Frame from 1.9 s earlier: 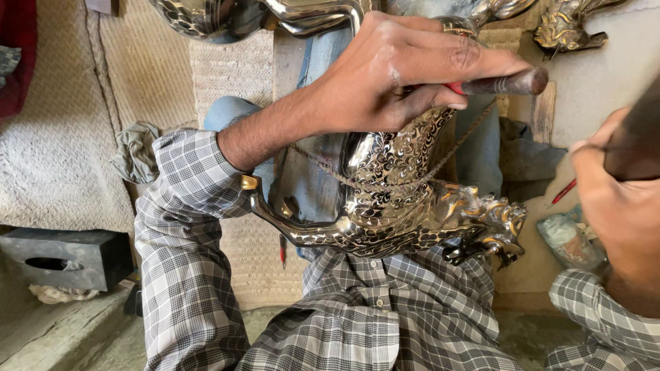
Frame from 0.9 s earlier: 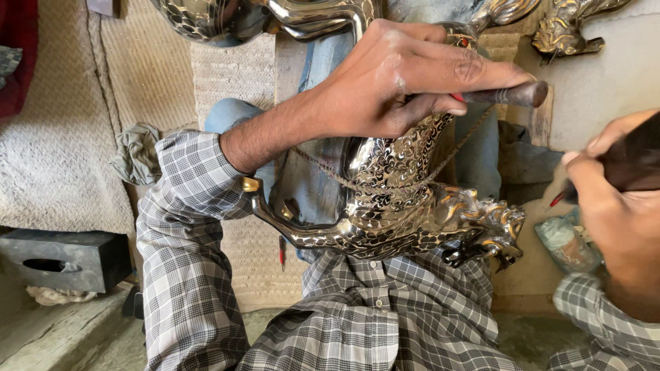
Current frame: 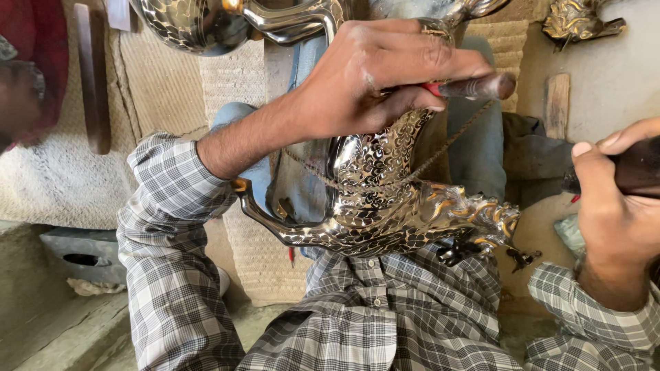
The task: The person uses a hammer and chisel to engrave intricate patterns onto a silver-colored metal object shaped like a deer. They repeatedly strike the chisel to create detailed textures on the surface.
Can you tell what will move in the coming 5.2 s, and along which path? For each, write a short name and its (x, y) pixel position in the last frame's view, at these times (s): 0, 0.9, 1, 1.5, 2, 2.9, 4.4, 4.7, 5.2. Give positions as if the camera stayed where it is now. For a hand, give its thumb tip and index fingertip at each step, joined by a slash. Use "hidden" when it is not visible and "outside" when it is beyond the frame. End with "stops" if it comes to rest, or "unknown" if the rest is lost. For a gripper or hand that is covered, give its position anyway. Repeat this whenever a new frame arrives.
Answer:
metal chisel with red band: (466, 89) (465, 86) (466, 86) (447, 89) (474, 98) (455, 95) (474, 72) (451, 75) (472, 76)
dark wooden mallet: (634, 168) (637, 162) (637, 162) (558, 90) (634, 149) (572, 100) (627, 177) (588, 84) outside
left hand: (436, 107)/(471, 65) (441, 102)/(475, 67) (440, 102)/(474, 68) (440, 104)/(477, 70) (441, 106)/(473, 86) (438, 104)/(473, 83) (440, 95)/(476, 46) (443, 98)/(478, 43) (448, 94)/(478, 46)
right hand: (590, 166)/(596, 168) (583, 148)/(596, 154) (584, 150)/(595, 158) (594, 149)/(596, 154) (596, 147)/(597, 155) (586, 154)/(602, 149) (650, 163)/(640, 171) (631, 147)/(635, 151) (628, 136)/(639, 137)

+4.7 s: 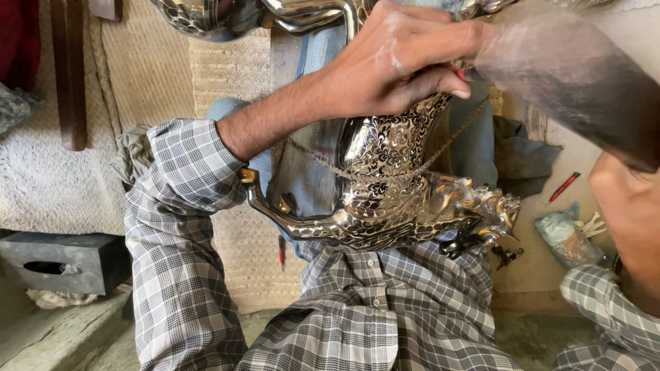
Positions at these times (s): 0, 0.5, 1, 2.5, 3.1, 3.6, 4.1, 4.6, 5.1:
metal chisel with red band: (468, 74) (487, 77) (491, 77) (494, 129) (496, 126) (494, 127) (493, 133) (484, 135) (473, 141)
dark wooden mallet: (577, 91) (649, 137) (640, 110) (652, 187) (627, 141) outside (625, 152) (611, 170) (590, 186)
left hand: (458, 97)/(497, 44) (460, 94)/(496, 48) (459, 102)/(514, 54) (453, 139)/(528, 108) (454, 146)/(526, 105) (453, 145)/(528, 107) (453, 143)/(523, 115) (434, 143)/(508, 130) (438, 147)/(504, 142)
right hand: (616, 149)/(620, 152) (614, 139)/(624, 139) (586, 166)/(619, 151) (585, 179)/outside (601, 179)/(621, 176) (609, 186)/(617, 193) (607, 187)/(634, 172) (535, 189)/(626, 174) (547, 185)/(603, 188)

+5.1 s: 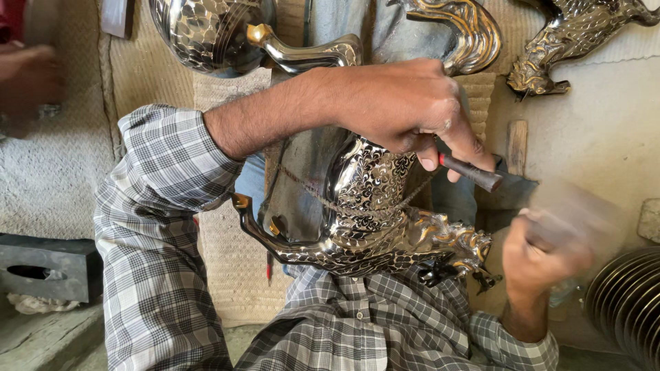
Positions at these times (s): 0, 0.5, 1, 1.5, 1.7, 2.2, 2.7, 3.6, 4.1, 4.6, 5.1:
metal chisel with red band: (468, 170) (472, 171) (470, 152) (478, 153) (478, 153) (478, 155) (475, 156) (455, 163) (458, 175) (463, 168) (459, 177)
dark wooden mallet: (569, 218) (594, 222) (530, 182) (601, 192) (599, 194) (551, 173) (595, 199) (579, 199) (591, 288) (536, 193) (606, 259)
left hand: (435, 173)/(496, 173) (433, 171)/(499, 173) (435, 163)/(504, 144) (440, 167)/(507, 144) (442, 166)/(506, 140) (441, 171)/(502, 147) (438, 170)/(503, 148) (422, 164)/(486, 162) (426, 171)/(488, 175) (426, 171)/(489, 169) (426, 169)/(490, 175)
right hand: (531, 215)/(581, 221) (515, 206)/(574, 199) (523, 207)/(601, 199) (526, 204)/(613, 171) (529, 206)/(609, 176) (540, 194)/(603, 176) (533, 201)/(594, 175) (501, 211)/(556, 200) (537, 223)/(577, 235) (523, 209)/(580, 217) (571, 224)/(659, 255)

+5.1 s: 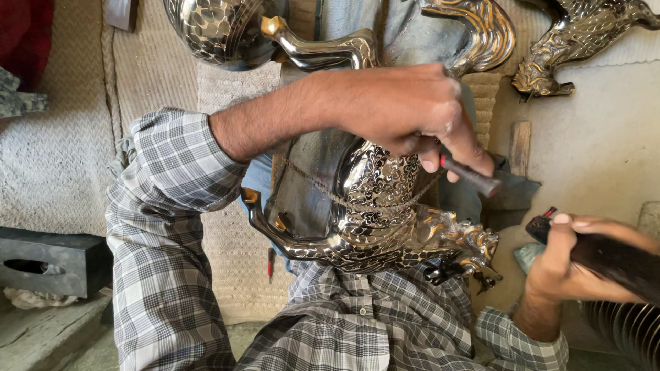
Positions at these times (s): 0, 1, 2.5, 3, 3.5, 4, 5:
metal chisel with red band: (468, 173) (475, 162) (464, 168) (457, 185) (470, 173) stops
dark wooden mallet: (608, 260) (609, 219) (627, 229) (617, 298) (596, 259) (620, 227) (633, 228)
left hand: (435, 165)/(500, 171) (439, 172)/(505, 158) (432, 172)/(500, 168) (420, 184)/(485, 192) (432, 181)/(503, 174) (435, 184)/(507, 168) (438, 178)/(502, 169)
right hand: (574, 225)/outside (544, 210)/(581, 202) (537, 222)/(614, 222) (553, 225)/(586, 236) (556, 220)/(588, 230) (552, 218)/(627, 212) (554, 220)/(610, 211)

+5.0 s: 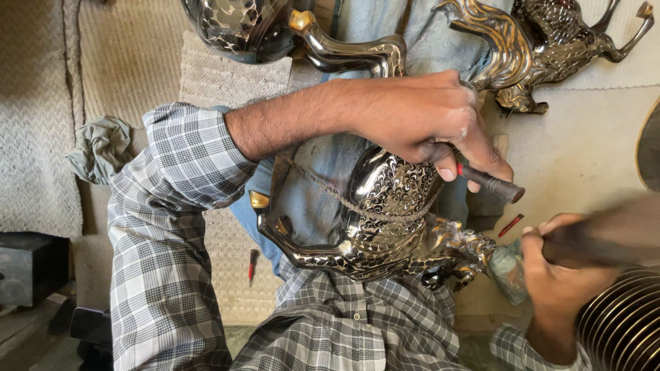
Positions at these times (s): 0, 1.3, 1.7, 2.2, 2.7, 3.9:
metal chisel with red band: (488, 182) (409, 113) (402, 122) (402, 121) hidden hidden
dark wooden mallet: (608, 237) (657, 166) (534, 100) (508, 74) (520, 100) (480, 97)
left hand: (455, 185)/(521, 182) (423, 132)/(413, 97) (418, 140)/(399, 113) (418, 142)/(399, 114) (415, 142)/(403, 112) (383, 131)/(366, 100)
right hand: (539, 226)/(593, 222) (586, 192)/(598, 206) (615, 159)/(612, 109) (622, 148)/(568, 71) (639, 124)/(578, 53) (597, 129)/(609, 60)

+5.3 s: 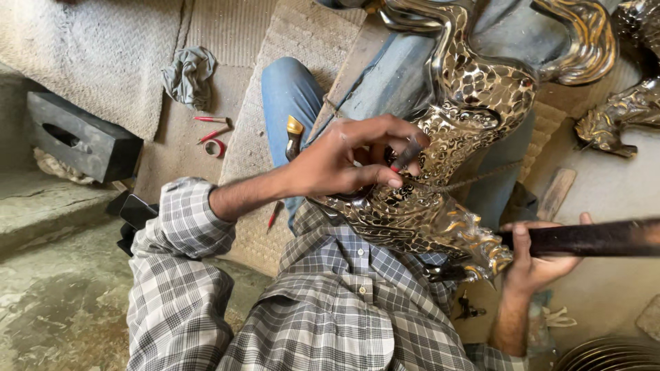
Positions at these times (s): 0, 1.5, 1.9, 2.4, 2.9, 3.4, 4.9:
metal chisel with red band: (408, 154) (422, 179) (421, 182) (422, 185) (416, 188) (433, 194) (434, 189)
dark wooden mallet: (588, 239) (566, 190) (519, 190) (544, 188) (491, 197) (587, 217) (575, 195)
left hand: (398, 183)/(421, 140) (402, 201)/(435, 168) (401, 198)/(432, 169) (399, 197)/(433, 169) (402, 200)/(437, 172) (409, 202)/(442, 188) (412, 202)/(441, 177)
right hand: (525, 228)/(585, 221) (522, 234)/(545, 205) (532, 231)/(549, 189) (525, 226)/(558, 191) (522, 238)/(551, 197) (527, 236)/(594, 222) (527, 221)/(570, 193)

